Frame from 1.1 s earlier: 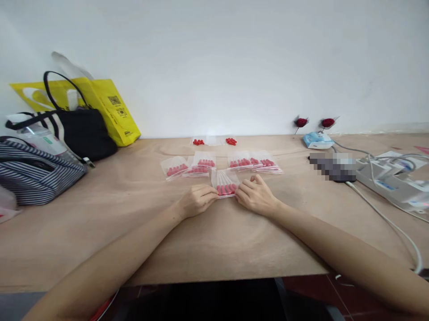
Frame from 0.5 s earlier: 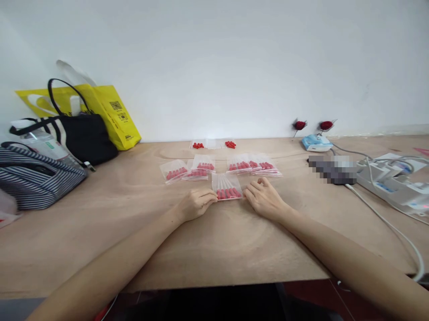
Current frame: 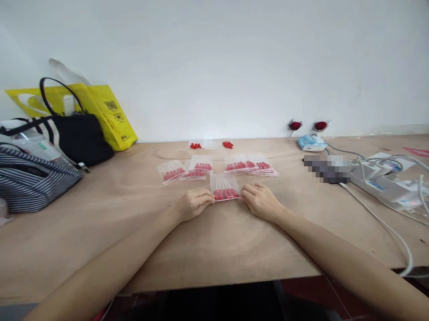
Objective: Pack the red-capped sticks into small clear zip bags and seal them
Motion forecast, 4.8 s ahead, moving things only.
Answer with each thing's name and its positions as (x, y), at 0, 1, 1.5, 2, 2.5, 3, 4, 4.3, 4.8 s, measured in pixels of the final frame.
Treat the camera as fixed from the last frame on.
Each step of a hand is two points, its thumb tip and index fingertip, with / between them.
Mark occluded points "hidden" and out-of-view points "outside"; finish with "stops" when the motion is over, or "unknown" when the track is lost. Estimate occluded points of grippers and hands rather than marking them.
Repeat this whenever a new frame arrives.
clear zip bag of red-capped sticks: (225, 187) (227, 160) (228, 164) stops
clear zip bag of red-capped sticks: (202, 164) (200, 163) (205, 178) (224, 188) (223, 188) (224, 186) (221, 187) stops
left hand: (212, 201)/(216, 204) (190, 172)/(197, 171) (192, 190)/(204, 189) (218, 203)/(224, 199) (214, 200)/(216, 203) (213, 200)/(215, 202) (213, 201)/(217, 203) (210, 201)/(214, 204) (209, 196)/(207, 191)
right hand: (241, 197)/(243, 200) (229, 160)/(238, 163) (238, 182)/(241, 183) (241, 200)/(239, 201) (242, 199)/(243, 202) (243, 197)/(246, 203) (225, 198)/(227, 201) (239, 196)/(243, 199) (236, 209)/(228, 197)

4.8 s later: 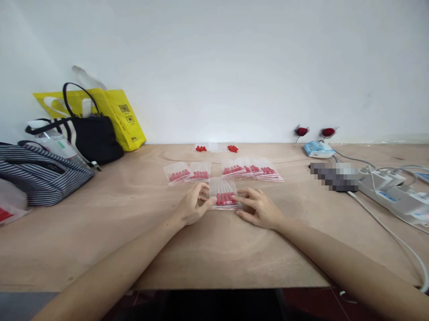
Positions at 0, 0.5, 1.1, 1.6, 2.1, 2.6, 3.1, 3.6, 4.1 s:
clear zip bag of red-capped sticks: (224, 193) (215, 200) (214, 185) (216, 167) stops
clear zip bag of red-capped sticks: (200, 171) (200, 171) (200, 171) (200, 171) (198, 172) (206, 197) (233, 193) stops
left hand: (214, 198)/(212, 193) (215, 201)/(212, 195) (212, 190)/(213, 183) (213, 168)/(212, 161) (193, 181)/(196, 179) (199, 213)/(204, 213) (230, 209)/(230, 201) (219, 206)/(223, 204) (219, 202)/(221, 204)
right hand: (240, 212)/(232, 200) (233, 214)/(221, 211) (235, 212)/(225, 208) (240, 208)/(233, 206) (241, 208)/(234, 207) (243, 205)/(236, 206) (244, 210)/(237, 200) (247, 207)/(239, 204) (247, 206)/(239, 204)

